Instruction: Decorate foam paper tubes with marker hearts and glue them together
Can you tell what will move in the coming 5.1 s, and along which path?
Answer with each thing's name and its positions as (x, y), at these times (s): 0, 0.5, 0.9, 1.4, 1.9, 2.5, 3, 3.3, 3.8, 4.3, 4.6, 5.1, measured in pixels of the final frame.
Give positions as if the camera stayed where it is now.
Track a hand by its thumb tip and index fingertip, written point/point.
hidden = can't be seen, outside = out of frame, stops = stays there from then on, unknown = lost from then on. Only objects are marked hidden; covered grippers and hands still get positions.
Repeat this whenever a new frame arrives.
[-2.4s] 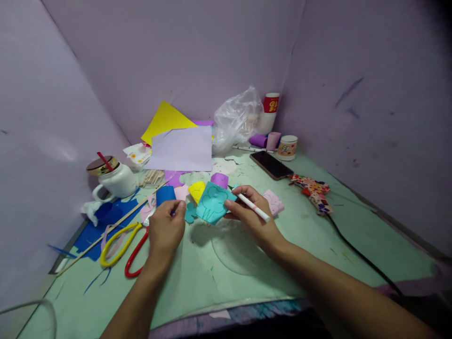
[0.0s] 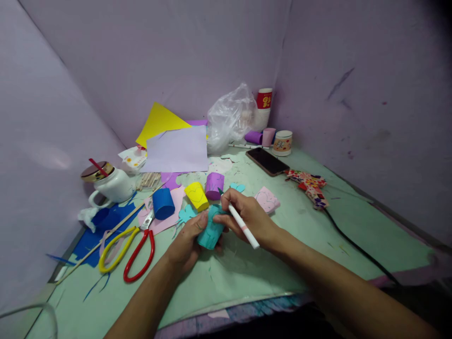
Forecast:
teal foam tube: (211, 229) (205, 222) (206, 223) (206, 223) (206, 223) (205, 222) (206, 222) (204, 219) (197, 214) (205, 219) (207, 220) (201, 211)
white marker with green tip: (242, 223) (262, 214) (256, 211) (253, 211) (253, 212) (253, 213) (253, 213) (260, 209) (244, 202) (237, 210) (243, 221) (263, 189)
left hand: (208, 213)/(220, 218) (198, 205)/(213, 211) (199, 206)/(213, 211) (202, 207)/(212, 214) (201, 206)/(213, 211) (201, 208)/(211, 213) (202, 208)/(212, 213) (198, 205)/(210, 210) (187, 205)/(203, 201) (196, 206)/(205, 206) (197, 205)/(207, 205) (197, 212)/(207, 210)
right hand: (216, 215)/(225, 209) (231, 211)/(231, 209) (230, 212)/(227, 211) (227, 212)/(225, 211) (227, 212)/(225, 212) (228, 212)/(225, 212) (228, 212)/(225, 212) (233, 208)/(229, 208) (222, 199)/(220, 187) (218, 214)/(215, 194) (215, 224)/(215, 209) (237, 182)/(238, 176)

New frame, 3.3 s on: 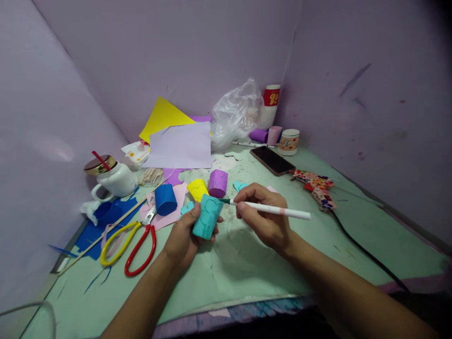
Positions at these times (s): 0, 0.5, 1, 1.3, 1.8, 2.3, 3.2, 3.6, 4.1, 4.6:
teal foam tube: (208, 217) (200, 211) (208, 216) (211, 217) (204, 207) (217, 218) (201, 206) (201, 206) (200, 206) (205, 208)
white marker with green tip: (267, 208) (250, 200) (242, 208) (249, 220) (271, 188) (247, 213) (242, 179) (242, 178) (235, 181) (241, 177)
teal foam heart cutout: (240, 186) (240, 186) (240, 186) (240, 186) (240, 186) (240, 186) (237, 184) (236, 183) (233, 182) (227, 188)
left hand: (202, 202)/(213, 207) (190, 202)/(206, 198) (199, 203)/(209, 203) (200, 201)/(210, 202) (201, 208)/(210, 207) (218, 219)/(226, 215) (199, 208)/(203, 200) (196, 206)/(204, 202) (201, 210)/(198, 197) (203, 208)/(206, 200)
right hand: (238, 206)/(234, 206) (227, 196)/(224, 184) (222, 211)/(219, 192) (219, 221)/(220, 207) (243, 180)/(244, 173) (225, 211)/(224, 201) (244, 189)/(239, 179) (243, 187)/(238, 178) (229, 180)/(228, 177) (231, 187)/(232, 176)

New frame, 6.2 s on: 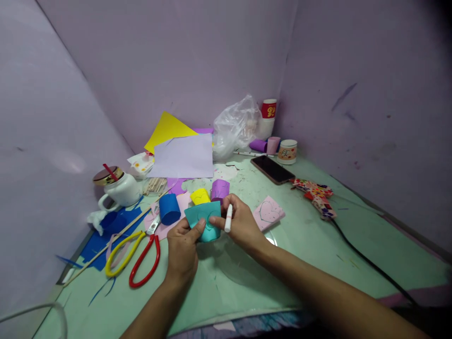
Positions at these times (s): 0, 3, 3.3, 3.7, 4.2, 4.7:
teal foam tube: (204, 221) hidden hidden (193, 244) (192, 234) (209, 230)
white marker with green tip: (229, 217) (244, 193) stops
white marker with orange tip: (245, 153) (232, 149) (220, 226) (223, 254) (221, 243) (237, 228)
white marker cap: hidden (222, 144) (204, 217) (210, 242) (218, 217) (224, 198)
right hand: (212, 221)/(225, 211) (233, 154)/(228, 155) (224, 225)/(219, 234) (224, 260)/(227, 265) (222, 246)/(222, 256) (232, 217)/(224, 222)

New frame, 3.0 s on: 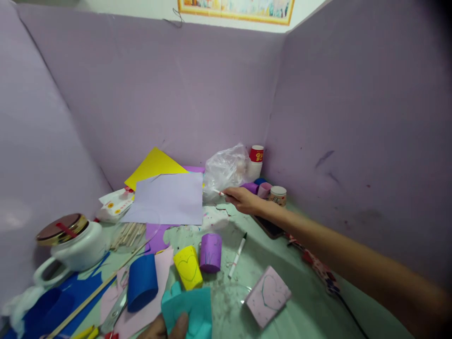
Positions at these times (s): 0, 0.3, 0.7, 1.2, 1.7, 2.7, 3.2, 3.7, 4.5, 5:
teal foam tube: hidden hidden outside outside (198, 337) outside outside outside outside outside
white marker with orange tip: (225, 195) outside outside outside (239, 334) outside outside outside (211, 281) (237, 270)
teal foam heart cutout: hidden hidden hidden hidden (200, 314) outside outside outside (214, 321) (224, 320)
white marker cap: (215, 190) (192, 321) outside (212, 317) (220, 276) (167, 331) outside hidden hidden hidden
right hand: (227, 202)/(221, 202) (221, 336)/outside outside outside (230, 310)/(220, 321) (230, 336)/outside outside outside (220, 325)/(216, 306) (223, 314)/(229, 304)

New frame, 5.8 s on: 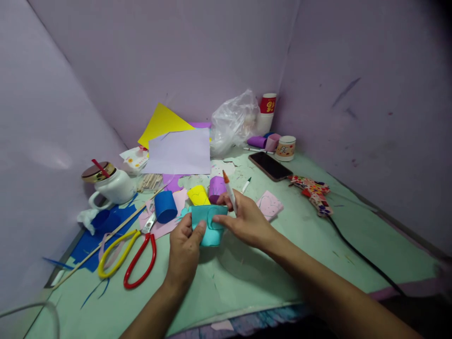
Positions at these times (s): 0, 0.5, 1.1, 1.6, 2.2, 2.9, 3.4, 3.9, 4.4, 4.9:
teal foam tube: (209, 225) (217, 226) (212, 224) (215, 229) (210, 228) (206, 223) (214, 226) (208, 222) (204, 211) (213, 213)
white marker with orange tip: (230, 191) (230, 193) (233, 190) (235, 190) (220, 212) (224, 203) (217, 207) (220, 226) (232, 196) (238, 192)
left hand: (210, 220)/(207, 216) (219, 224)/(217, 219) (216, 219)/(213, 214) (214, 219)/(216, 217) (211, 218)/(210, 221) (212, 216)/(209, 216) (219, 223)/(218, 215) (211, 223)/(208, 218) (205, 213)/(205, 208) (211, 215)/(213, 208)
right hand: (215, 218)/(222, 209) (213, 219)/(225, 208) (216, 221)/(222, 207) (226, 219)/(226, 207) (220, 222)/(211, 220) (215, 223)/(218, 216) (217, 224)/(211, 217) (220, 230)/(205, 229) (215, 220)/(229, 216) (220, 216)/(230, 211)

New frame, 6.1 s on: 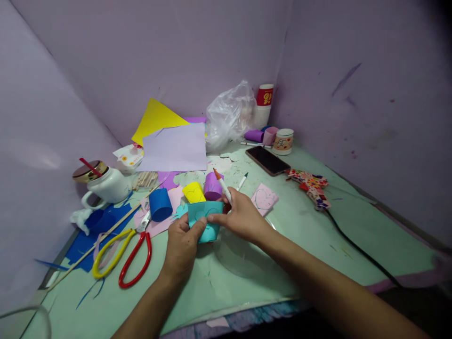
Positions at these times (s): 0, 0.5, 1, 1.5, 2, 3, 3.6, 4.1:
white marker with orange tip: (224, 186) (235, 186) (232, 186) (228, 188) (248, 190) (235, 204) stops
right hand: (209, 217)/(217, 203) (207, 212)/(226, 207) (207, 216)/(225, 207) (207, 215)/(226, 207) (249, 186)/(238, 172) (214, 209)/(214, 213) stops

